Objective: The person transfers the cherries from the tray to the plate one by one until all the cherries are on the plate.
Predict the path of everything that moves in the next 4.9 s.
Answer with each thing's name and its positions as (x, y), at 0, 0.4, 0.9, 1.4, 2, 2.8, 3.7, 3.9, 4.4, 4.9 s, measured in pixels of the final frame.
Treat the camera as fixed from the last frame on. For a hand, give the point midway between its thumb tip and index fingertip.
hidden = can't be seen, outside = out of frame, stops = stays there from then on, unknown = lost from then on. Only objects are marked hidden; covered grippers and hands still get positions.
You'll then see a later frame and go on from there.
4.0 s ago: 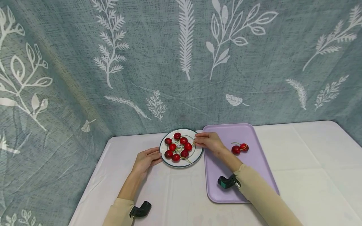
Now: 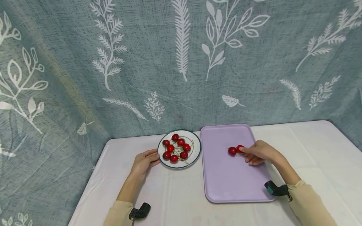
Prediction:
dark red cherry: (232, 151) (233, 151) (233, 153) (234, 147) (222, 147) (205, 150) (191, 156) stops
right hand: (233, 154) (233, 154) (232, 150) (229, 140) (221, 138) (204, 141) (188, 145) (186, 146) (186, 145) (191, 144)

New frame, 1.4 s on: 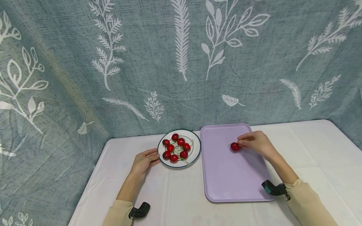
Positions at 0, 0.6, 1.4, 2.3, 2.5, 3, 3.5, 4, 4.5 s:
dark red cherry: (234, 147) (222, 147) (205, 150) (191, 156) stops
right hand: (229, 140) (221, 137) (204, 141) (188, 145) (186, 145) (186, 145) (190, 143) (198, 146) (210, 143)

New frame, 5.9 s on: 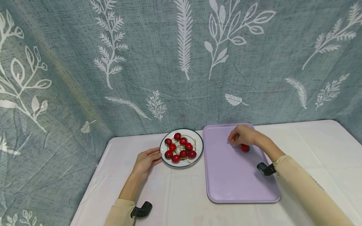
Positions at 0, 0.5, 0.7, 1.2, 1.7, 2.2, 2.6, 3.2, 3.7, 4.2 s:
bright red cherry: (245, 148) (245, 148) (243, 148) (231, 145) (223, 140) (216, 138) (210, 134) (197, 133) (190, 137) (191, 137)
right hand: (222, 143) (222, 141) (221, 140) (217, 135) (215, 129) (213, 128) (209, 126) (198, 130) (191, 134) (191, 135)

